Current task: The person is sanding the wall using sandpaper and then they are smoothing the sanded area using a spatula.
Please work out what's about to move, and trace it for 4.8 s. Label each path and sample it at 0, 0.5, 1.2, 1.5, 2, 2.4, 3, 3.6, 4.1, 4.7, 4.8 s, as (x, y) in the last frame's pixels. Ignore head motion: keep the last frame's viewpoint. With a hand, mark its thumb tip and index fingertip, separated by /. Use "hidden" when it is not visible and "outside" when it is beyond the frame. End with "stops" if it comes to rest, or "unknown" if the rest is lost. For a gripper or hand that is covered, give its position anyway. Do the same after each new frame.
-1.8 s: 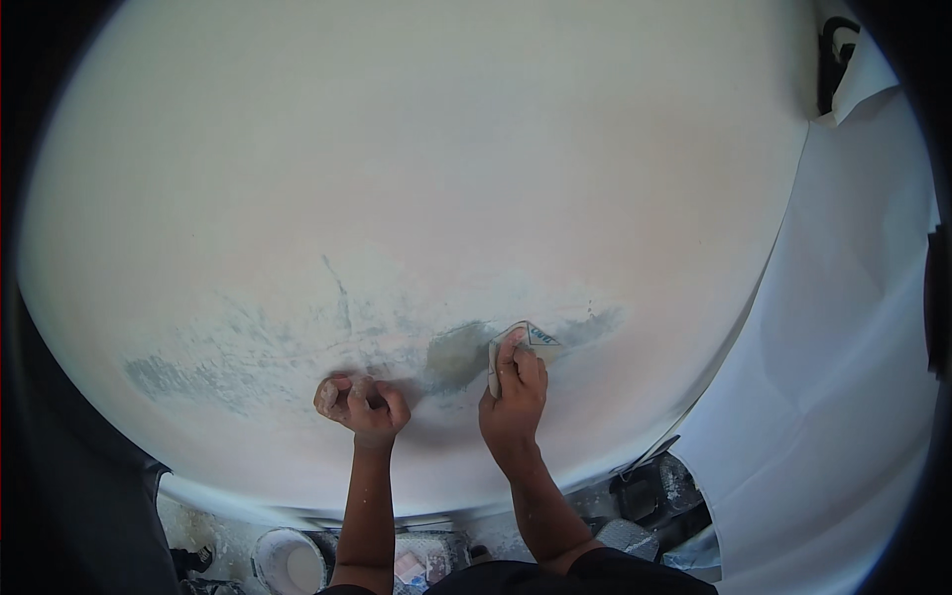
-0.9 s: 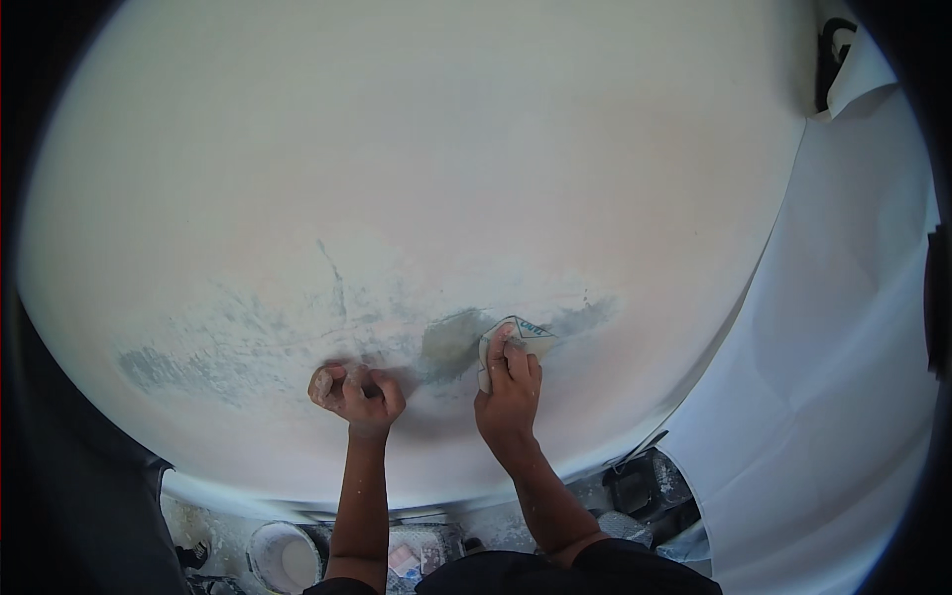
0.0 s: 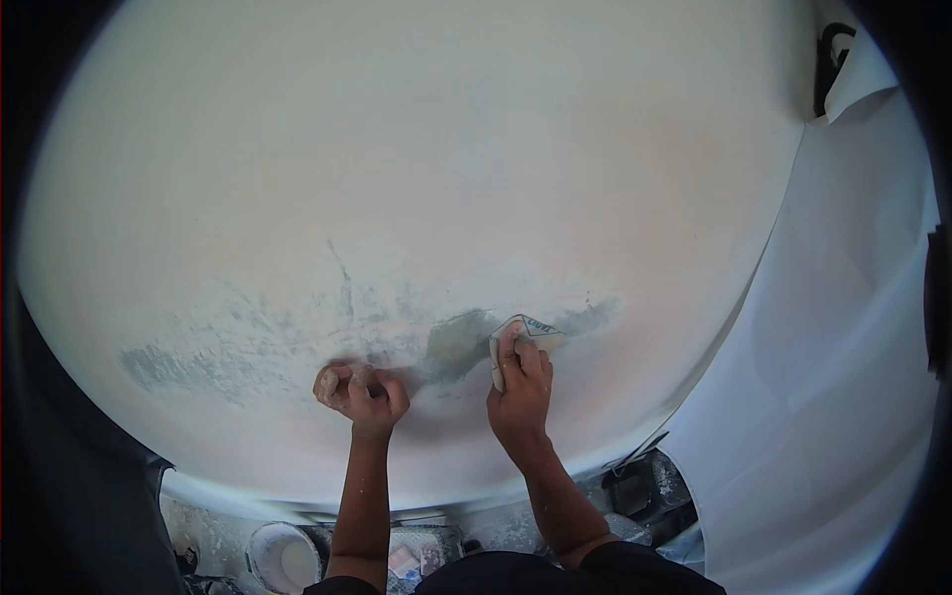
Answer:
folded red-brown sandpaper with pale backing: (524, 336) (499, 356) (541, 407) (528, 435) (507, 511) (517, 516) (523, 463) (500, 360) (501, 361) (520, 342) (518, 347)
left hand: (374, 374)/(366, 368) (373, 375)/(364, 370) (480, 412)/(473, 380) (518, 428)/(515, 419) (493, 509)/(494, 502) (494, 523)/(502, 516) (509, 480)/(508, 454) (348, 393)/(324, 374) (348, 398)/(325, 375) unknown
right hand: (496, 383)/(502, 334) (487, 389)/(490, 339) (556, 411)/(542, 389) (535, 440)/(520, 421) (535, 507)/(502, 506) (503, 528)/(506, 508) (505, 470)/(517, 455) (501, 347)/(513, 349) (515, 345)/(521, 349) stops

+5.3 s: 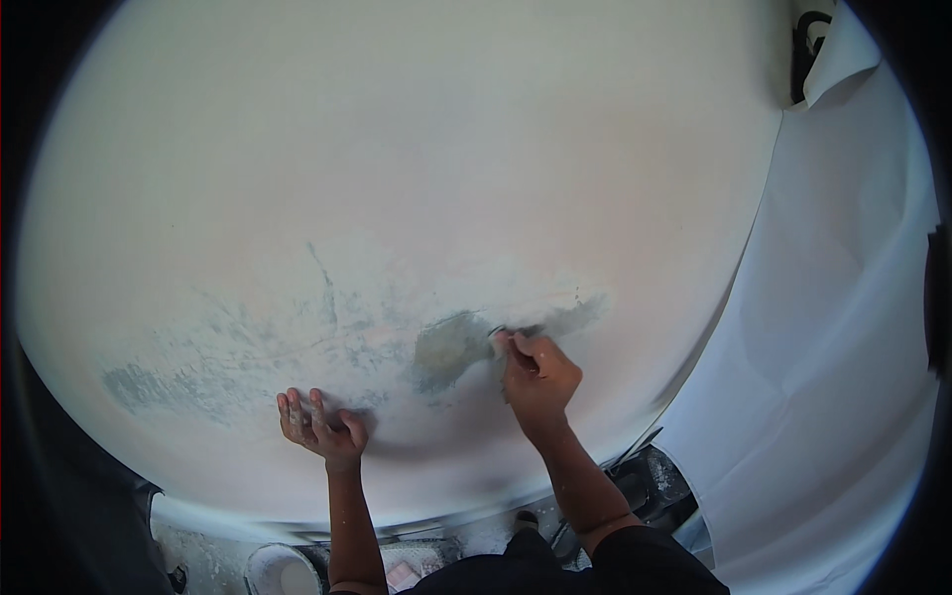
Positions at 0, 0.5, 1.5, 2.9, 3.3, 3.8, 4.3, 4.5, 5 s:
folded red-brown sandpaper with pale backing: (506, 345) (501, 342) (491, 356) (501, 374) (504, 371) (487, 380) (491, 377) (502, 367) (480, 375)
left hand: (335, 412)/(311, 389) (335, 413)/(310, 389) (336, 412)/(313, 391) (333, 415)/(310, 392) (333, 414)/(311, 389) (415, 423)/(328, 379) stops
right hand: (504, 345)/(512, 350) (506, 342)/(512, 345) (497, 348)/(501, 351) (496, 365)/(504, 376) (503, 357)/(512, 372) (487, 368)/(495, 382) (497, 367)/(504, 373) (497, 365)/(505, 375) (481, 367)/(492, 377)

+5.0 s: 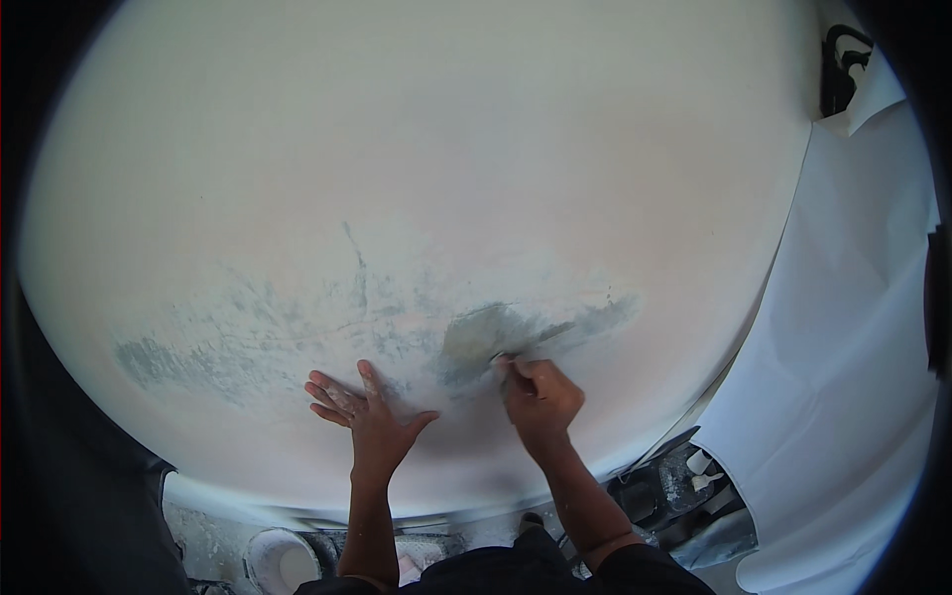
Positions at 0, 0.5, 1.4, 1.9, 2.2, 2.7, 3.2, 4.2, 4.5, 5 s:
folded red-brown sandpaper with pale backing: (506, 372) (477, 393) (498, 375) (494, 385) (490, 386) (495, 379) (527, 351) (549, 503) (584, 490) (617, 456)
right hand: (507, 364)/(518, 375) (499, 377)/(504, 388) (512, 367)/(517, 375) (505, 370)/(516, 383) (506, 367)/(518, 377) (503, 367)/(511, 377) (509, 358)/(519, 368) (540, 491)/(552, 497) (568, 485)/(579, 491) (627, 425)/(605, 443)

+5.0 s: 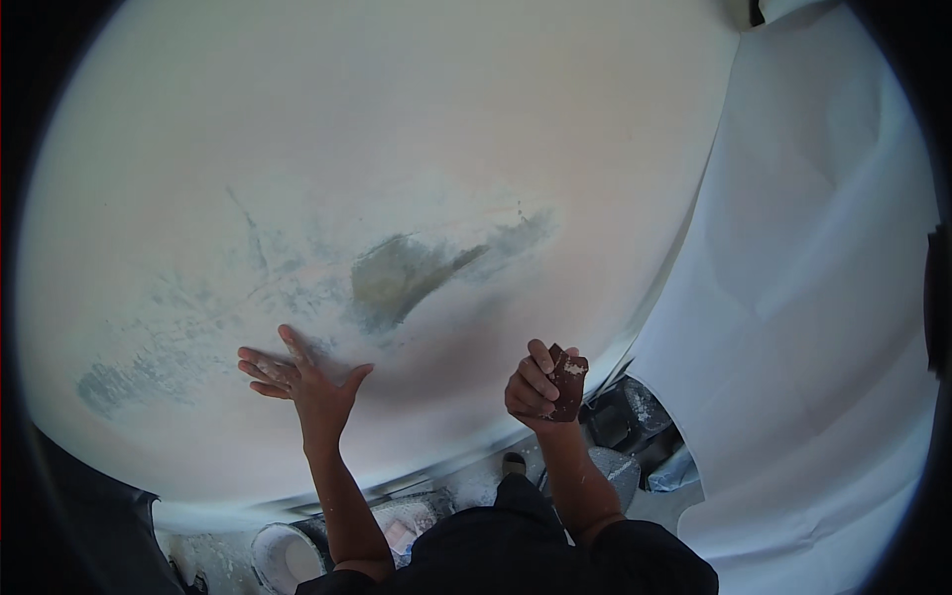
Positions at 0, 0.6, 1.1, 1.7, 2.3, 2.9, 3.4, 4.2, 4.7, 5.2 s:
folded red-brown sandpaper with pale backing: (565, 382) (526, 338) (479, 274) (476, 271) (468, 279) (464, 279) (460, 284) (470, 278) (476, 274) (487, 267)
right hand: (570, 348)/(549, 370) (509, 319)/(517, 326) (483, 262)/(494, 270) (490, 253)/(500, 263) (487, 257)/(498, 269) (478, 263)/(487, 274) (478, 262)/(489, 276) (477, 256)/(491, 270) stops

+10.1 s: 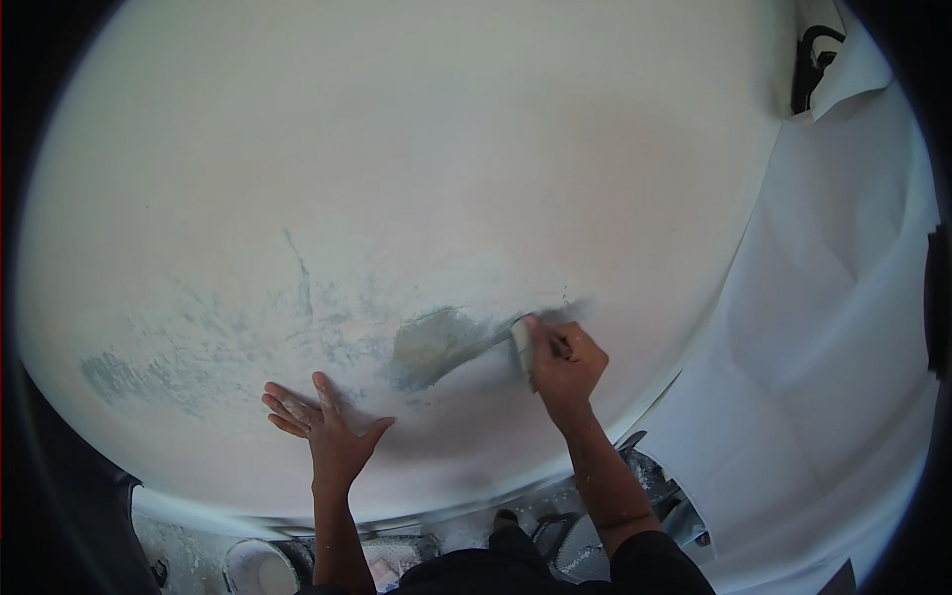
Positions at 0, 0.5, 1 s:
folded red-brown sandpaper with pale backing: (527, 341) (516, 349) (507, 374)
right hand: (524, 327)/(532, 338) (514, 333)/(524, 340) (511, 357)/(520, 356)

